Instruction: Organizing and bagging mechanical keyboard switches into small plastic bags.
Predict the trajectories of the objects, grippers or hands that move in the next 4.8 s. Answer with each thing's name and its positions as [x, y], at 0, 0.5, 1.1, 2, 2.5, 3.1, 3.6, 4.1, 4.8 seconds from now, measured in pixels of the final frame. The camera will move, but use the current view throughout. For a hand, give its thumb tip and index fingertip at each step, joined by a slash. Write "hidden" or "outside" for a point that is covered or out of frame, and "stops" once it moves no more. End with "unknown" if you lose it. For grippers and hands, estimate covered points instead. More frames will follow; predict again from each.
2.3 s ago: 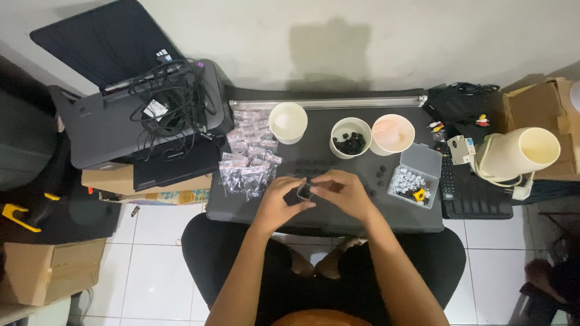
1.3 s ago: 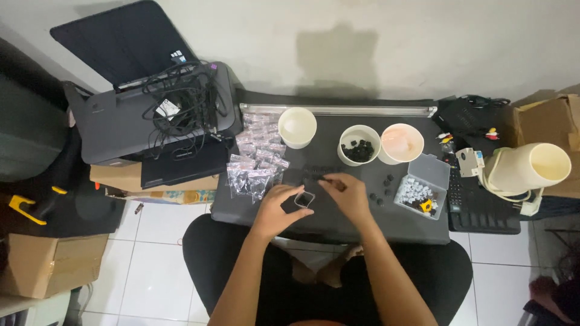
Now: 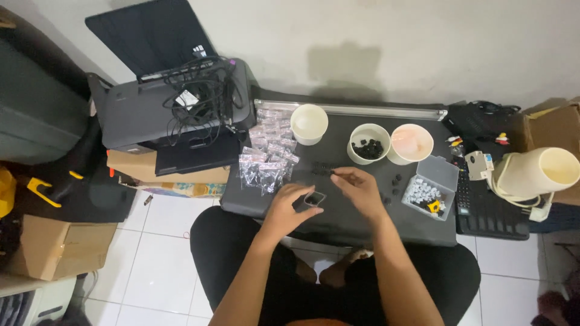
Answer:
small clear zip bag: [313, 199] [321, 197] [339, 203] [347, 207] [354, 193] [343, 171] [337, 167] [335, 181] [336, 182]
left hand: [320, 211]/[315, 187] [328, 211]/[322, 186] [342, 216]/[335, 192] [350, 216]/[341, 202] [357, 203]/[345, 187] [346, 174]/[335, 163] [332, 169]/[331, 165] [330, 180]/[324, 179] [332, 182]/[331, 180]
right hand: [334, 178]/[334, 173] [340, 189]/[338, 185] [347, 193]/[344, 193] [353, 195]/[349, 195] [366, 182]/[361, 184] [352, 170]/[348, 166] [348, 171]/[346, 168] [347, 187]/[348, 184] [343, 187]/[342, 184]

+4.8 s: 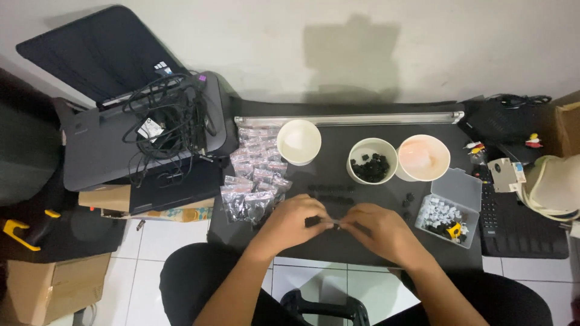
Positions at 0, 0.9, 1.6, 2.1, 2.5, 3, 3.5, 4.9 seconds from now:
small clear zip bag: [335, 223] [342, 219] [340, 215] [333, 198] [329, 193] [327, 196] [302, 205] [286, 201]
left hand: [330, 226]/[329, 222] [336, 221]/[333, 218] [337, 213]/[338, 204] [335, 209]/[328, 202] [336, 210]/[327, 200] [332, 208]/[322, 198] [295, 203]/[288, 191] [351, 205]/[351, 202]
right hand: [345, 228]/[343, 224] [347, 225]/[347, 220] [350, 215]/[347, 214] [342, 218]/[341, 205] [342, 214]/[340, 207] [333, 212]/[334, 199] [309, 219]/[310, 208] [370, 208]/[367, 202]

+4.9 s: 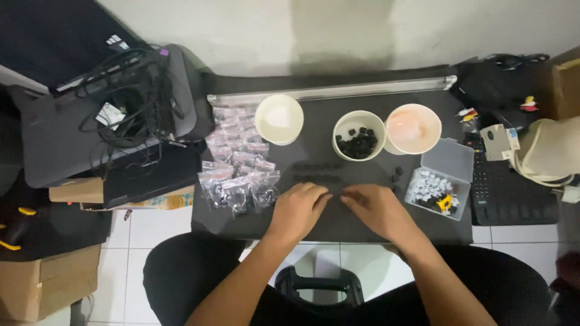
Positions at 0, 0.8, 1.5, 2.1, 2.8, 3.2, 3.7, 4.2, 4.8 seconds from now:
small clear zip bag: hidden hidden [389, 172] [322, 208] [314, 211] [324, 208] stops
left hand: [327, 196]/[326, 193] [400, 134]/[398, 133] [369, 165]/[372, 163] [312, 199]/[313, 189] [323, 200]/[313, 194] [332, 214]/[330, 196] [320, 201]/[312, 197] [320, 198]/[317, 194] [317, 196]/[314, 194]
right hand: [346, 198]/[344, 191] [431, 156]/[432, 155] [411, 156]/[412, 153] [331, 199]/[330, 197] [329, 194]/[324, 187] [325, 196]/[325, 182] [323, 199]/[322, 188] [324, 199]/[323, 190] [330, 195]/[326, 192]

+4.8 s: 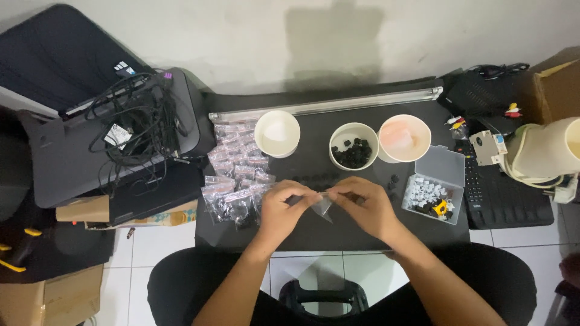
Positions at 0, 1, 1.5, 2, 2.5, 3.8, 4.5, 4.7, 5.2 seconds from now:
small clear zip bag: [323, 206] [311, 194] [314, 196] [318, 200] [316, 199] [313, 201] [300, 193] [301, 192] [306, 197]
left hand: [319, 193]/[316, 192] [324, 203]/[315, 176] [327, 214]/[316, 179] [328, 221]/[320, 184] [328, 218]/[319, 182] [323, 218]/[316, 184] [311, 208]/[303, 177] [310, 210]/[303, 178] [317, 212]/[310, 182]
right hand: [331, 193]/[327, 190] [339, 184]/[335, 182] [339, 193]/[339, 191] [339, 192]/[340, 183] [341, 182]/[340, 179] [336, 197]/[336, 188] [319, 193]/[319, 187] [322, 191]/[321, 186] [324, 202]/[324, 190]

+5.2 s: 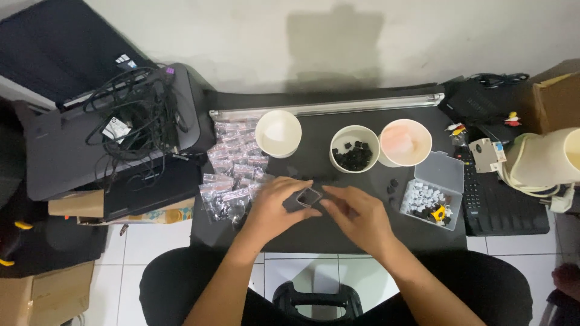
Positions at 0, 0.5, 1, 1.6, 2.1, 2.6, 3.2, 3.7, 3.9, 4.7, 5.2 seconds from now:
small clear zip bag: [307, 198] [284, 192] [293, 196] [301, 201] [307, 205] [287, 196] [267, 196] [293, 205] [299, 207] [298, 202] [301, 200]
black keyboard switch: hidden hidden hidden [357, 174] [346, 188] hidden hidden hidden hidden hidden hidden
black keyboard switch: hidden hidden hidden hidden hidden hidden [297, 191] [343, 182] hidden hidden hidden
left hand: [317, 214]/[312, 183] [296, 207]/[288, 176] [304, 210]/[296, 179] [314, 217]/[305, 185] [318, 221]/[313, 189] [301, 211]/[292, 182] [282, 208]/[270, 177] [305, 221]/[298, 188] [310, 225]/[305, 189] [308, 220]/[301, 187] [310, 217]/[304, 185]
right hand: [325, 204]/[325, 191] [312, 197]/[311, 190] [310, 200]/[313, 196] [359, 180]/[363, 172] [352, 190]/[352, 181] [333, 187]/[329, 181] [302, 195]/[304, 189] [344, 191]/[350, 183] [314, 211]/[317, 195] [339, 189]/[341, 185] [336, 186]/[337, 181]

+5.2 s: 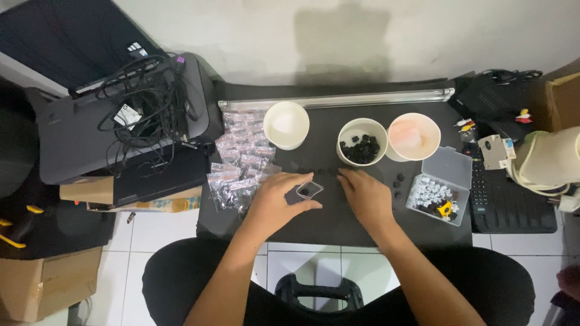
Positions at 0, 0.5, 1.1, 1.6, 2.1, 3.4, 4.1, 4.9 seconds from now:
small clear zip bag: [308, 190] [314, 194] [313, 194] [312, 192] [307, 193] [305, 203] [303, 197] [303, 209]
left hand: [316, 207]/[311, 175] [324, 210]/[320, 178] [322, 209]/[318, 179] [321, 209]/[317, 177] [317, 210]/[311, 178] [314, 219]/[310, 185] [312, 212]/[305, 172] [314, 221]/[313, 197]
right hand: [343, 178]/[344, 174] [341, 188]/[341, 177] [335, 179]/[337, 171] [339, 185]/[341, 175] [333, 179]/[334, 170] [324, 180]/[324, 172] [325, 180]/[328, 170] [305, 182]/[305, 173]

